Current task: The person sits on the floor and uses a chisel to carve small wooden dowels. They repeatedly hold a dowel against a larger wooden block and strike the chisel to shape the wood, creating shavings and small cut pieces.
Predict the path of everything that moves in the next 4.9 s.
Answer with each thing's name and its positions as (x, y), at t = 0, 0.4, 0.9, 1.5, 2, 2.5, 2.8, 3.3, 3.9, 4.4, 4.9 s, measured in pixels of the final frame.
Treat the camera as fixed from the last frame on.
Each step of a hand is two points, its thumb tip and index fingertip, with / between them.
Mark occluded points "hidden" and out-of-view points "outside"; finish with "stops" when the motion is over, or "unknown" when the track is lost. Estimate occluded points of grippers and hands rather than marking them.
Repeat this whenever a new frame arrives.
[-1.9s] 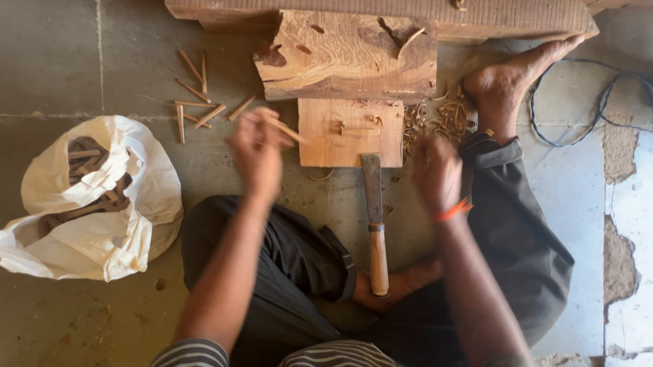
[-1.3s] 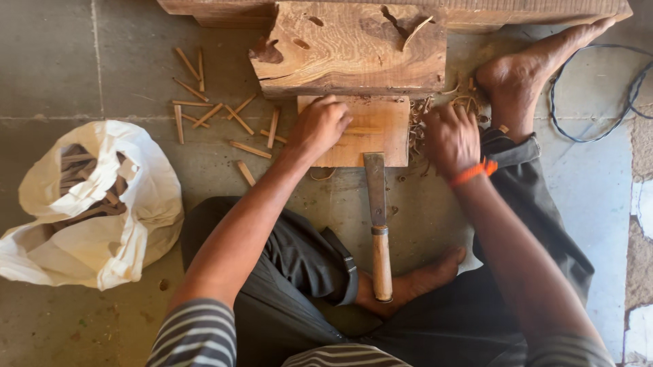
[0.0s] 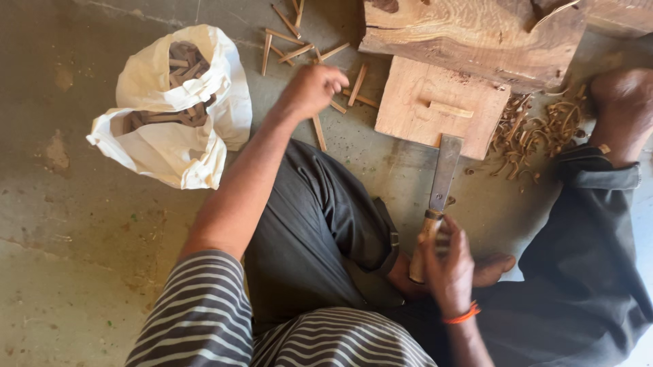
wide chisel with wooden handle: (435, 212) (435, 216) (439, 229) (443, 225) (467, 215) (460, 207) (450, 208) (452, 158) (489, 193) (455, 210) (445, 195)
thin wooden dowel: (336, 105) (331, 106) (417, 120) (459, 99) (458, 102) (458, 100) (457, 98) (456, 86) (451, 98) (462, 101) (463, 97)
left hand: (333, 88)/(345, 86) (322, 103)/(326, 98) (396, 121)/(409, 94) (448, 135)/(456, 115) (443, 134)/(455, 107) (441, 133)/(453, 101) (435, 128)/(451, 108) (439, 127)/(453, 124) (444, 135)/(451, 119) (443, 133)/(455, 110) (442, 121)/(452, 125)
right hand: (423, 239)/(447, 218) (413, 239)/(448, 216) (418, 251)/(449, 231) (424, 254)/(442, 234) (449, 257)/(470, 232) (452, 251)/(466, 227) (444, 252)/(457, 229) (437, 212)/(453, 191) (472, 231)/(486, 211) (451, 253)/(460, 229) (437, 229)/(452, 208)

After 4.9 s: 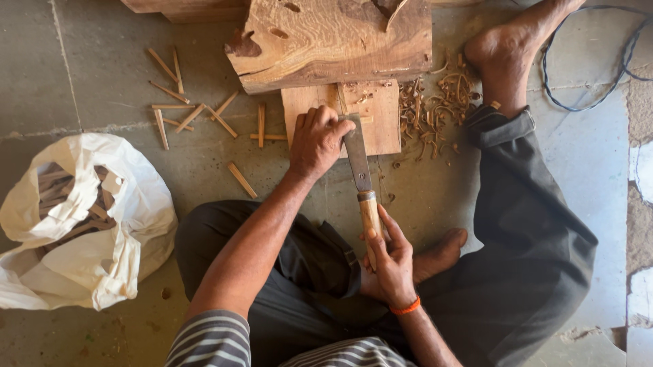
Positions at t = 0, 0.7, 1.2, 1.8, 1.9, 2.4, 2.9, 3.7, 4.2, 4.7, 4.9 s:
wide chisel with wooden handle: (365, 194) (385, 173) (383, 196) (384, 196) (378, 202) (370, 200) (363, 183) (389, 198) (373, 191) (368, 175) (361, 169)
left hand: (342, 124)/(351, 125) (349, 133)/(347, 110) (349, 133)/(346, 112) (347, 130)/(343, 100) (346, 131)/(343, 100) (342, 126)/(353, 124) (341, 131)/(351, 127) (353, 136)/(348, 120) (346, 125)/(353, 125) (346, 129)/(353, 125) (348, 134)/(353, 125)
right hand: (369, 229)/(379, 202) (389, 211)/(392, 186) (391, 239)/(397, 210) (392, 241)/(398, 213) (389, 242)/(394, 216) (376, 242)/(387, 216) (364, 206)/(370, 177) (398, 243)/(404, 214) (381, 239)/(389, 211) (372, 209)/(380, 184) (369, 202)/(377, 177)

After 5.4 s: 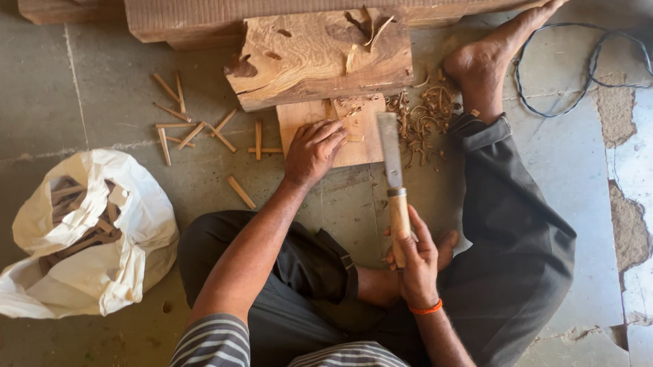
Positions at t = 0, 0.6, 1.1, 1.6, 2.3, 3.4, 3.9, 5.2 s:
wide chisel with wooden handle: (396, 190) (367, 187) (361, 170) (407, 240) (398, 230) (372, 205) (360, 194) (371, 207)
thin wooden dowel: (333, 111) (338, 110) (334, 113) hidden hidden (343, 119) (341, 115) (342, 123)
left hand: (344, 142)/(343, 130) (343, 141)/(349, 137) (341, 143)/(341, 130) (358, 159)/(356, 151) (339, 155)/(339, 150) (343, 150)/(350, 143) stops
right hand: (403, 231)/(408, 205) (377, 231)/(383, 206) (371, 203)/(372, 182) (411, 279)/(413, 254) (395, 272)/(405, 248) (377, 244)/(385, 219) (367, 231)/(374, 208) (378, 244)/(386, 221)

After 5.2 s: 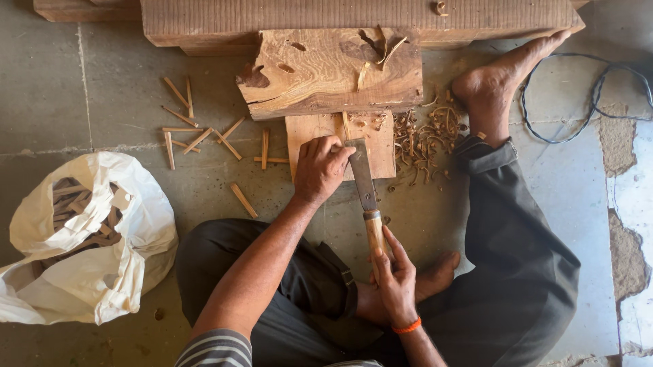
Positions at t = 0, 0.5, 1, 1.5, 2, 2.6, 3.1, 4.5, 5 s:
wide chisel with wooden handle: (371, 212) (367, 199) (429, 209) (376, 213) (368, 191) (359, 184) (374, 185) (384, 215) (383, 218)
thin wooden dowel: (346, 126) (350, 130) (330, 127) (349, 124) (345, 114) (345, 118) (345, 122) (234, 132) (246, 151)
left hand: (346, 155)/(349, 149) (349, 158)/(354, 152) (336, 155)/(339, 149) (350, 152)/(352, 139) (344, 152)/(355, 144) (341, 150)/(355, 142) (346, 152)/(344, 140) (212, 107)/(211, 113) (204, 131)/(204, 124)
right hand: (377, 250)/(385, 227) (366, 227)/(373, 204) (434, 246)/(417, 234) (383, 256)/(390, 231) (375, 234)/(382, 212) (364, 220)/(372, 196) (381, 222)/(378, 201) (387, 251)/(391, 230) (388, 253)/(392, 231)

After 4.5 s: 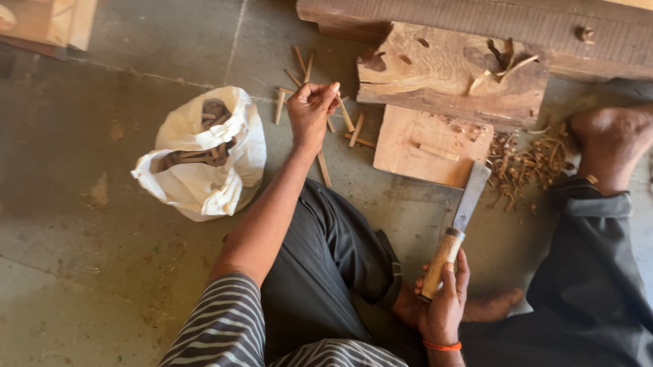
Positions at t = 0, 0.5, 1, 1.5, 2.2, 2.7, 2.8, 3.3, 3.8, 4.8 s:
wide chisel with wooden handle: (455, 231) (454, 234) (453, 235) (449, 234) (454, 238) (458, 239) (455, 240) (450, 234) (440, 226) (458, 229)
thin wooden dowel: (345, 112) (346, 133) (341, 131) (311, 100) stops
thin wooden dowel: (362, 142) (362, 142) (362, 142) (362, 142) (370, 138) (439, 140) stops
left hand: (336, 86)/(333, 91) (319, 106)/(320, 100) (336, 134)/(332, 129) (335, 137)/(338, 129) (355, 148)/(360, 143) (440, 167)/(435, 155) (441, 169)/(442, 152) (434, 168)/(439, 150) (434, 159)/(442, 156) (439, 167)/(443, 150)
right hand: (449, 266)/(457, 249) (449, 268)/(458, 251) (447, 268)/(455, 251) (442, 266)/(451, 249) (448, 272)/(454, 254) (449, 274)/(458, 257) (447, 273)/(456, 256) (445, 276)/(460, 255) (435, 266)/(450, 249) (456, 271)/(471, 250)

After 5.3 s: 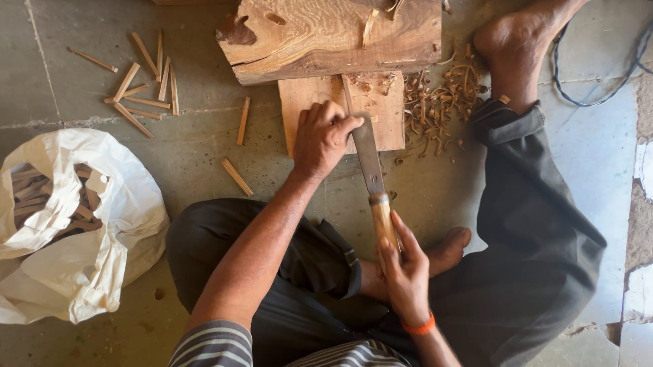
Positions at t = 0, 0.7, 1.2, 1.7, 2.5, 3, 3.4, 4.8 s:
wide chisel with wooden handle: (379, 198) (368, 167) (394, 207) (380, 202) (362, 159) (403, 199) (386, 210) (418, 192)
left hand: (349, 122)/(359, 122) (354, 131)/(356, 109) (358, 133)/(354, 113) (350, 118)/(353, 122) (345, 125)/(356, 118) (360, 135)/(356, 118) (351, 134)/(352, 111) (351, 114)/(340, 107)
right hand: (384, 245)/(394, 217) (375, 209)/(382, 185) (403, 252)/(410, 222) (385, 240)/(396, 211) (367, 197)/(375, 171) (408, 245)/(413, 215) (395, 257)/(403, 225) (412, 241)/(429, 211)

